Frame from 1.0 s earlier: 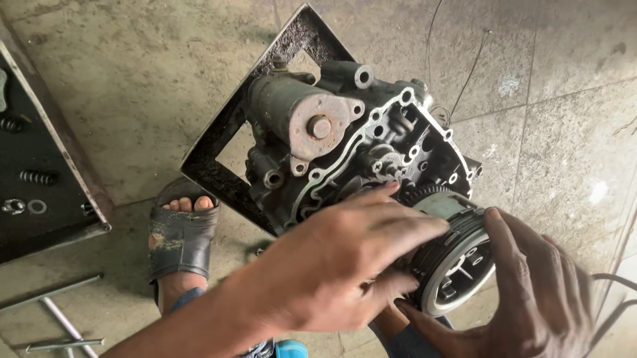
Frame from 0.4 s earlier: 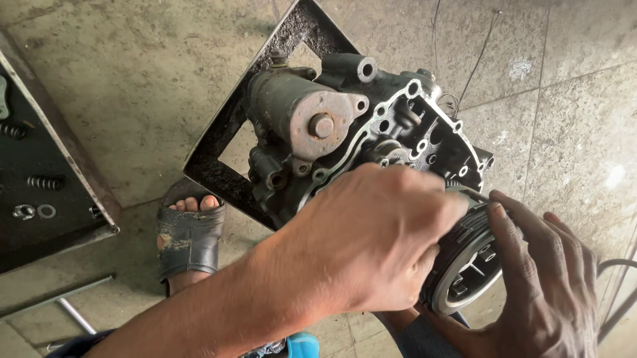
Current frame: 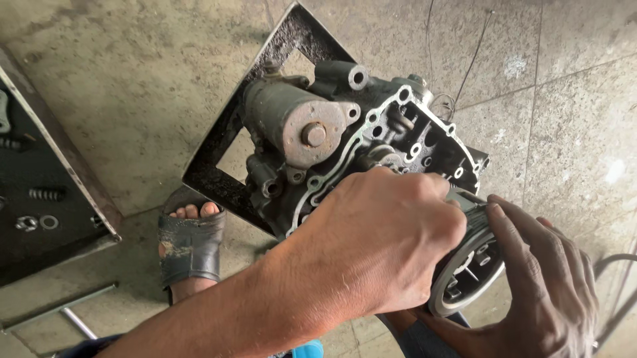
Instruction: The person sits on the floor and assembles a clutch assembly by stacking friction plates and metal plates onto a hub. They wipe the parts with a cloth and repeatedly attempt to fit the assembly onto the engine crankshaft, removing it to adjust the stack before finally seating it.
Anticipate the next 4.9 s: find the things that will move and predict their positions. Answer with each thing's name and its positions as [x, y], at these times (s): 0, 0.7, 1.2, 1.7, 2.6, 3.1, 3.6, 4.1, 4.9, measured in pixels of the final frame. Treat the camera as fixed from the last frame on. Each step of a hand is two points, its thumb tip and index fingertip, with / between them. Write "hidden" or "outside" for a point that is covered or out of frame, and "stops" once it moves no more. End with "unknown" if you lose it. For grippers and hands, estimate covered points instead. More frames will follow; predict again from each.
round clutch hub with stacked plates: [466, 260] [458, 263] [461, 262] [458, 263] [453, 265] [452, 263] [472, 258] [468, 253] [460, 243]
left hand: [427, 239]/[420, 233] [425, 238]/[448, 217] [434, 259]/[452, 205] [429, 235]/[445, 227] [405, 251]/[430, 210] [416, 252]/[435, 222] [427, 251]/[445, 229] [420, 245]/[441, 229] [426, 246]/[432, 222]
right hand: [414, 301]/[495, 206] [409, 301]/[470, 204] [421, 312]/[452, 219] [412, 309]/[463, 218] [384, 285]/[453, 220] [392, 282]/[445, 245] [455, 305]/[511, 214] [453, 305]/[515, 212] [420, 291]/[501, 197]

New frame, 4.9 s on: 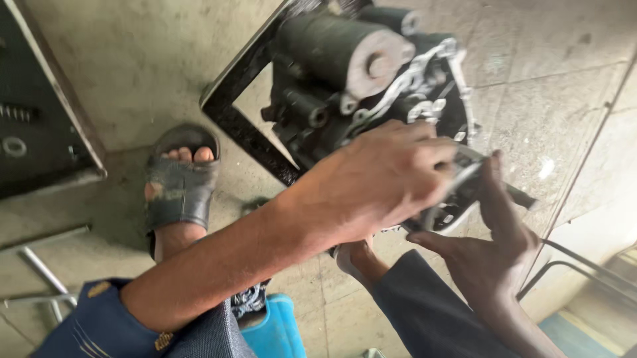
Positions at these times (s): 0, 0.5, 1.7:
left hand: [423, 195]/[431, 175] [407, 189]/[437, 171] outside
right hand: [407, 237]/[487, 159] [428, 241]/[477, 176] [419, 228]/[452, 155]

